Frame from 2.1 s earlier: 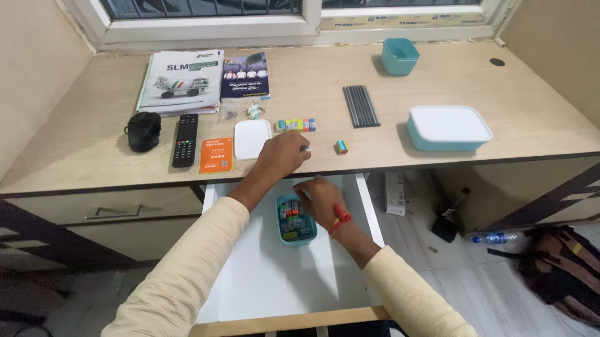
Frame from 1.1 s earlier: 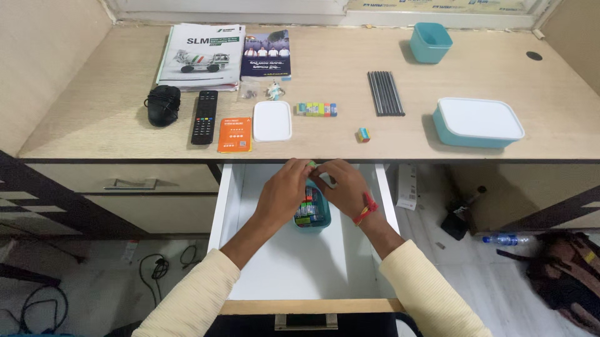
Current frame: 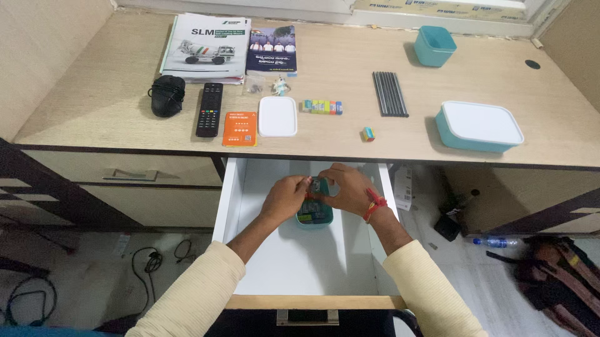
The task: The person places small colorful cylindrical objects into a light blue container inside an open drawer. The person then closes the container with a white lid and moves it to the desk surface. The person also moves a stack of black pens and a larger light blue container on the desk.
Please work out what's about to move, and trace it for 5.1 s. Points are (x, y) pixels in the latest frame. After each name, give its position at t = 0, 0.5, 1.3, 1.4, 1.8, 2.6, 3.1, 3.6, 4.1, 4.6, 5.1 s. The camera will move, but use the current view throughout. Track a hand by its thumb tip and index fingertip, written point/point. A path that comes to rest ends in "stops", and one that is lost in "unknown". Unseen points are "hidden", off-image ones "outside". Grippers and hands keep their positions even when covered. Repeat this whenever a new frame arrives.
blue wrapped eraser: (339, 108) (339, 108) (339, 108) (339, 108) (339, 108) (339, 108) (339, 108) (341, 106) (343, 116) (346, 126) hidden
left hand: (308, 181)/(308, 190) (299, 195)/(293, 182) (296, 197)/(292, 183) (297, 198)/(293, 183) (295, 199)/(294, 184) (300, 187)/(303, 179) (322, 129)/(321, 126) (343, 114)/(345, 97) (342, 113)/(338, 106) (346, 130)/(343, 127) (338, 158)/(339, 147)
right hand: (324, 203)/(323, 179) (323, 199)/(321, 183) (321, 195)/(321, 188) (330, 190)/(323, 186) (324, 195)/(319, 187) (312, 174)/(320, 178) (329, 160)/(336, 167) (326, 161)/(332, 167) (327, 161)/(333, 166) (328, 160)/(333, 165) (349, 154)/(349, 162)

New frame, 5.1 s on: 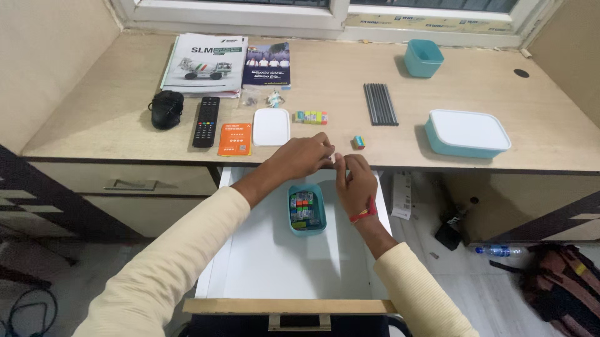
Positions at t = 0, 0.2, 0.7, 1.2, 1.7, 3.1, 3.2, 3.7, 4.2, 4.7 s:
blue wrapped eraser: hidden hidden hidden (321, 154) (310, 165) (308, 177) (307, 178) (306, 193) (298, 202) hidden
left hand: (329, 163)/(330, 153) (320, 184)/(326, 161) (313, 173)/(319, 166) (320, 160)/(312, 158) (304, 154)/(308, 171) (301, 176)/(303, 183) (305, 182)/(304, 181) (297, 186)/(295, 189) (291, 195)/(288, 194) (292, 196)/(288, 195)
right hand: (338, 158)/(339, 166) (336, 158)/(338, 167) (335, 158)/(335, 166) (333, 159)/(331, 163) (317, 176)/(313, 160) (310, 182)/(310, 171) (311, 183)/(310, 171) (308, 204)/(305, 188) (302, 219)/(303, 211) (303, 218)/(305, 216)

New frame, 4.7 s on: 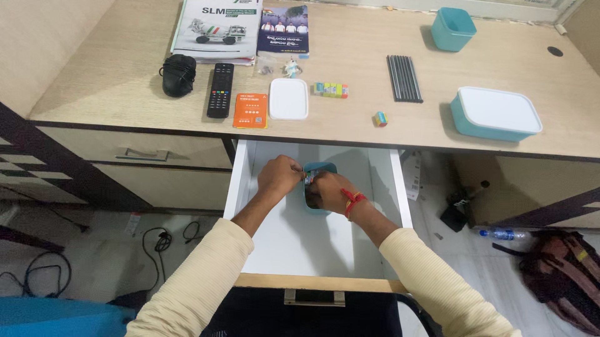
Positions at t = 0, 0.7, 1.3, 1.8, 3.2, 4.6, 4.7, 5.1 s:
yellow-green wrapped eraser: (327, 89) (327, 89) (327, 89) (327, 89) (334, 133) (320, 158) (319, 157) (316, 170)
left hand: (304, 176)/(300, 174) (301, 172)/(299, 172) (321, 107)/(316, 91) (321, 96)/(335, 60) (333, 135)/(330, 131) (315, 160)/(318, 161) (313, 159)/(317, 161) (307, 164)/(307, 164)
right hand: (315, 199)/(317, 197) (317, 196)/(314, 192) (318, 172)/(314, 165) (316, 169)/(314, 163) (330, 151)/(340, 138) (326, 157)/(325, 148) (320, 164)/(323, 150) (320, 182)/(319, 162)

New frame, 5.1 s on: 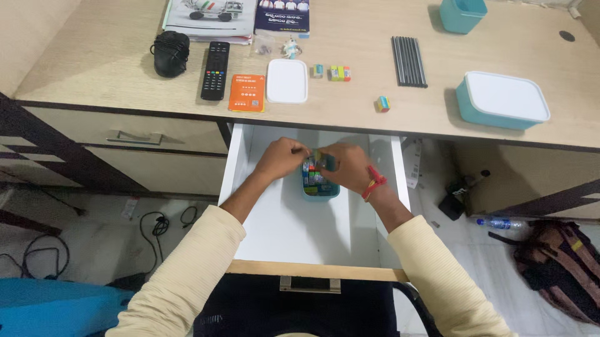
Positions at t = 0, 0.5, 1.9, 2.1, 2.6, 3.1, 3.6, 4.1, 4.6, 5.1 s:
yellow-green wrapped eraser: (317, 159) (315, 177) hidden hidden hidden hidden hidden hidden hidden hidden
lime green wrapped eraser: (334, 72) (334, 72) (334, 72) (334, 72) (334, 72) (334, 72) (334, 72) (334, 74) (343, 77) (346, 104)
left hand: (307, 152)/(307, 153) (301, 154)/(300, 155) (298, 164)/(300, 155) (300, 162)/(299, 156) (309, 144)/(307, 140) (333, 94)/(330, 89) (332, 84)/(334, 61) (334, 83)/(337, 60) (345, 91)/(350, 54) (345, 118)/(346, 83)
right hand: (321, 172)/(320, 150) (318, 188)/(316, 179) (320, 174)/(315, 170) (322, 176)/(316, 172) (310, 163)/(321, 164) (318, 152)/(326, 152) (320, 149)/(329, 150) (332, 137)/(335, 135) (353, 118)/(351, 108) (358, 108)/(347, 102)

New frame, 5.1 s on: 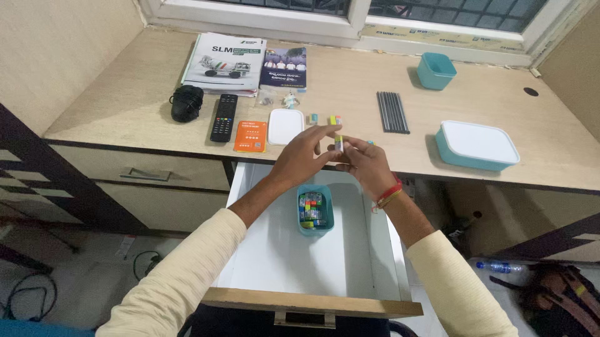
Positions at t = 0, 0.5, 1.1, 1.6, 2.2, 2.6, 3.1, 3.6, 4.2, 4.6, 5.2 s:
lime green wrapped eraser: (338, 143) (330, 159) (320, 191) (316, 209) (311, 208) (310, 209) (310, 208) (310, 207) hidden hidden hidden
left hand: (338, 154)/(338, 126) (330, 173)/(331, 150) (317, 202)/(316, 190) (307, 200)/(311, 189) (308, 197)/(309, 189) (309, 197)/(309, 189) (309, 197)/(309, 189) (314, 192)/(311, 188) (331, 134)/(328, 126) (343, 129)/(340, 111) (333, 121)/(336, 117)
right hand: (349, 146)/(340, 142) (333, 162)/(334, 153) (326, 200)/(321, 184) (326, 218)/(321, 205) (328, 217)/(319, 207) (328, 216)/(320, 209) (327, 216)/(320, 208) (321, 214)/(318, 210) (334, 164)/(334, 163) (350, 123)/(350, 124) (343, 123)/(340, 114)

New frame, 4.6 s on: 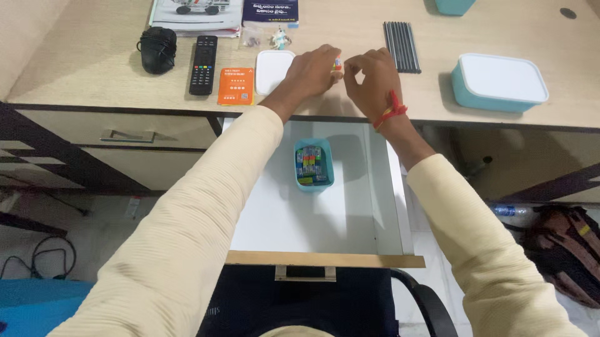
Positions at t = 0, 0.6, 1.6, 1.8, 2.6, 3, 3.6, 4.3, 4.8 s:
yellow wrapped eraser: (334, 69) (334, 65) (332, 71) (334, 74) (327, 104) (324, 120) (318, 144) (317, 154) (320, 166)
left hand: (340, 75)/(337, 52) (328, 65)/(332, 60) (339, 76)/(338, 45) (341, 80)/(340, 47) (334, 90)/(335, 93) (321, 112)/(326, 116) (315, 142)/(317, 136) (312, 148)/(313, 145) (306, 146)/(309, 146)
right hand: (348, 66)/(348, 67) (340, 67)/(336, 55) (343, 81)/(336, 74) (341, 81)/(335, 71) (336, 102)/(335, 90) (325, 129)/(323, 110) (319, 156)/(317, 137) (325, 164)/(323, 146) (331, 174)/(329, 164)

